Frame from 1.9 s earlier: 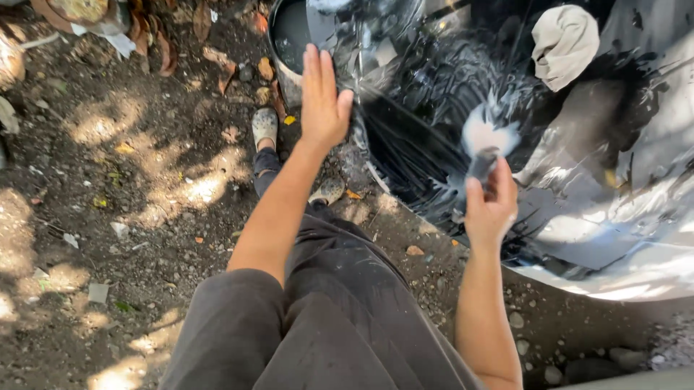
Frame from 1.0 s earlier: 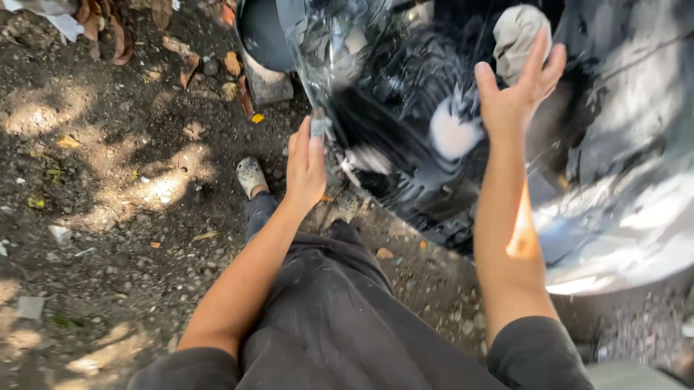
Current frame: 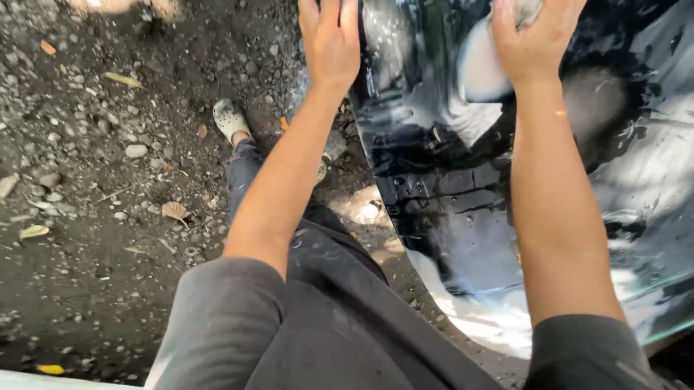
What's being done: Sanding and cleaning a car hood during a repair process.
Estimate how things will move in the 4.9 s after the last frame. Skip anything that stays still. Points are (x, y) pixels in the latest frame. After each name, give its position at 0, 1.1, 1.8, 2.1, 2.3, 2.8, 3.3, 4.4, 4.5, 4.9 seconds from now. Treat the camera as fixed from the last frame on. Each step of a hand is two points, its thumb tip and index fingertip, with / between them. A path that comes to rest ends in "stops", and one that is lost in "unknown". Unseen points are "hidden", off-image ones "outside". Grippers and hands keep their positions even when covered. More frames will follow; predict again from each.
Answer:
long gray sanding block: hidden (358, 86) (344, 42) (347, 58) (354, 76) (352, 12) (354, 64) (363, 52) (365, 53) (353, 30)
gray sandpaper sheet: hidden (359, 86) (346, 41) (349, 57) (356, 75) (354, 11) (356, 63) (365, 51) (367, 52) (355, 29)
left hand: (355, 23)/outside (366, 83)/(344, 50) (367, 60)/(339, 31) (368, 72)/(343, 44) (364, 67)/(340, 37) (351, 63)/(350, 22) (364, 69)/(354, 35) (361, 75)/(353, 36) (364, 83)/(354, 43) (369, 67)/(345, 30)

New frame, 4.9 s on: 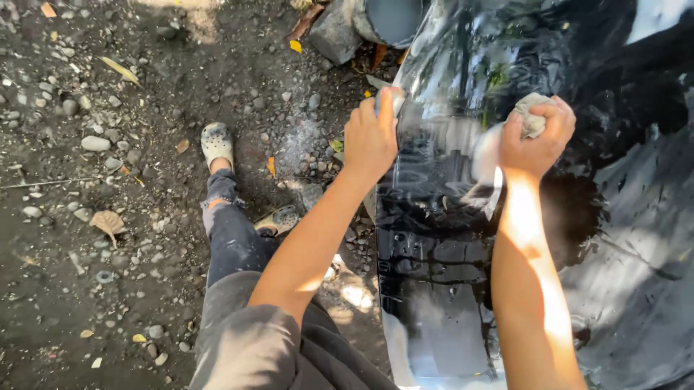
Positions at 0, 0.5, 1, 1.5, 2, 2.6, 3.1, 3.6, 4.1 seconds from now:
crumpled beige rag: (531, 115) (537, 104) (536, 114) (543, 109) (553, 123) (570, 135) stops
long gray sanding block: (389, 101) (385, 122) (432, 25) (393, 98) (362, 98) (426, 87) (503, 139) outside hidden
gray sandpaper sheet: (391, 101) (385, 120) (431, 20) (399, 79) (382, 78) (474, 32) outside outside outside
left hand: (393, 135)/(384, 99) (393, 140)/(387, 108) (417, 57)/(415, 23) (408, 78)/(413, 33) (385, 90)/(383, 58) (475, 36)/(472, 2) outside outside outside
right hand: (518, 116)/(536, 113) (520, 109)/(539, 105) (522, 118)/(540, 115) (526, 114)/(547, 107) (530, 124)/(555, 121) (547, 127)/(567, 120) (566, 65)/(583, 67) outside outside

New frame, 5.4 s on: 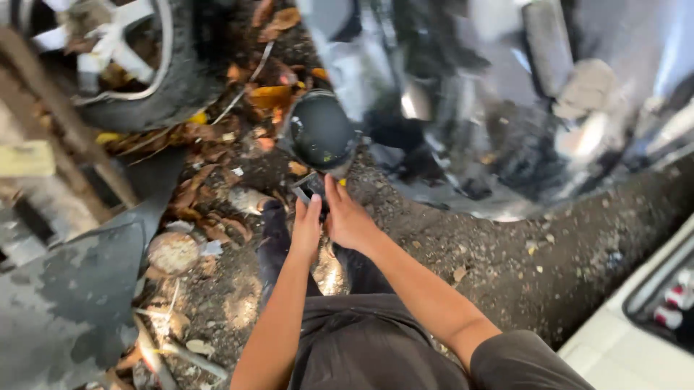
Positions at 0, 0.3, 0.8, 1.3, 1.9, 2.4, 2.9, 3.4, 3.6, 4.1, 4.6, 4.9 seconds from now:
crumpled beige rag: (586, 90) (586, 90) (597, 92) (339, 148) (327, 164) (344, 51) outside outside outside outside stops
gray sandpaper sheet: (310, 192) (349, 203) (351, 220) (301, 228) (292, 236) (304, 34) outside outside outside outside outside outside
small dark sanding block: (311, 192) (371, 225) (360, 234) (298, 228) (290, 238) (279, 35) outside outside outside outside outside outside
left hand: (316, 196)/(312, 185) (346, 196)/(350, 189) (349, 214)/(356, 213) (291, 216)/(296, 223) (283, 225)/(284, 224) (336, 64)/(312, 41) outside outside outside outside outside outside
right hand: (329, 216)/(329, 174) (371, 240)/(370, 202) (576, 116)/(619, 90) (338, 155)/(347, 141) (339, 153)/(330, 151) (344, 65)/(340, 7) outside outside outside outside stops

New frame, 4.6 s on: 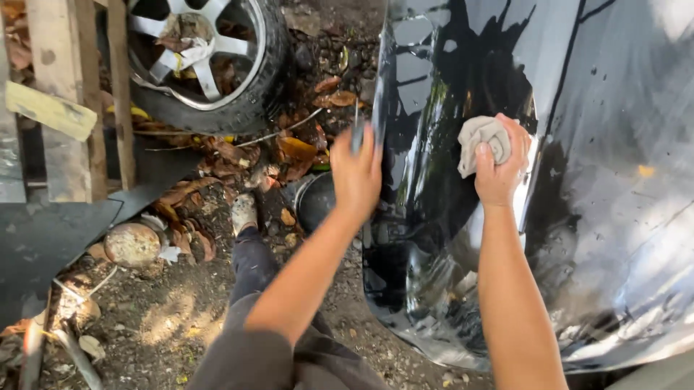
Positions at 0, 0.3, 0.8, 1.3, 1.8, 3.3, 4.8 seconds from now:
crumpled beige rag: (483, 143) (483, 145) (485, 149) (492, 166) (492, 166) (495, 126) (488, 140)
gray sandpaper sheet: (360, 134) (356, 139) (364, 155) (365, 152) (366, 145) (376, 128) (376, 75)
small dark sanding block: (357, 134) (353, 139) (355, 153) (357, 149) (358, 142) (373, 128) (368, 74)
left hand: (377, 130)/(368, 104) (375, 141)/(363, 117) (378, 165)/(369, 140) (375, 163)/(368, 138) (373, 157)/(367, 133) (387, 147)/(377, 122) (387, 109)/(379, 83)
right hand: (479, 144)/(497, 120) (478, 145)/(498, 121) (477, 159)/(529, 135) outside outside (468, 145)/(506, 124) (470, 146)/(496, 131)

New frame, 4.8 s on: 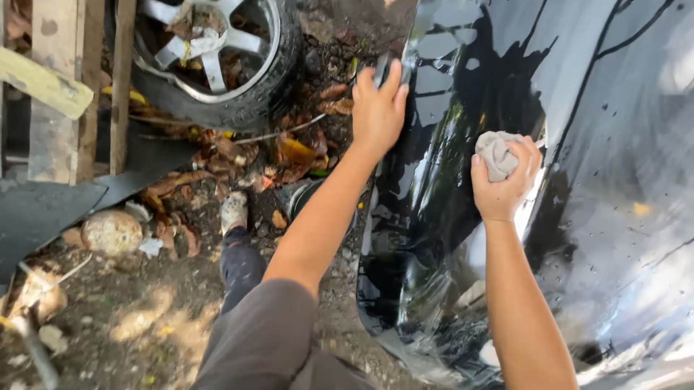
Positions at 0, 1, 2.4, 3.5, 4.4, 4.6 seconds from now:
crumpled beige rag: (498, 154) (505, 150) (497, 140) stops
gray sandpaper sheet: (393, 71) (399, 30) (363, 142) (355, 178) (362, 162) (376, 114)
small dark sanding block: (384, 69) (395, 30) (358, 142) (352, 178) (358, 162) (366, 113)
left hand: (399, 109)/(394, 81) (405, 79)/(410, 45) (375, 177)/(368, 155) (372, 176)/(370, 155) (377, 168)/(374, 151) (384, 142)/(379, 120)

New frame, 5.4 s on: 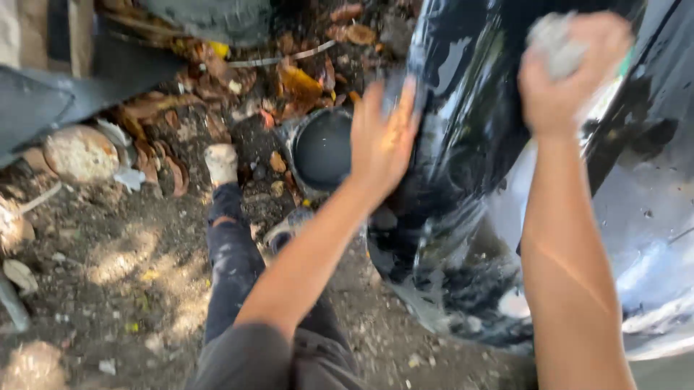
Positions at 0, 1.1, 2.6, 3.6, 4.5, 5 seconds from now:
crumpled beige rag: (555, 44) (476, 127) (468, 125) (469, 126) (461, 136) (476, 132)
gray sandpaper sheet: (397, 92) (371, 175) (382, 95) (374, 173) (375, 112) (375, 179)
small dark sanding block: (391, 92) (363, 174) (371, 93) (365, 173) (366, 111) (365, 177)
left hand: (408, 135)/(401, 102) (383, 166)/(383, 138) (392, 126)/(384, 96) (385, 179)/(382, 154) (383, 149)/(378, 123) (385, 180)/(386, 151)
right hand: (519, 74)/(548, 47) (457, 127)/(479, 106) (460, 132)/(477, 110) (457, 133)/(475, 113) (460, 145)/(473, 130) (462, 135)/(483, 116)

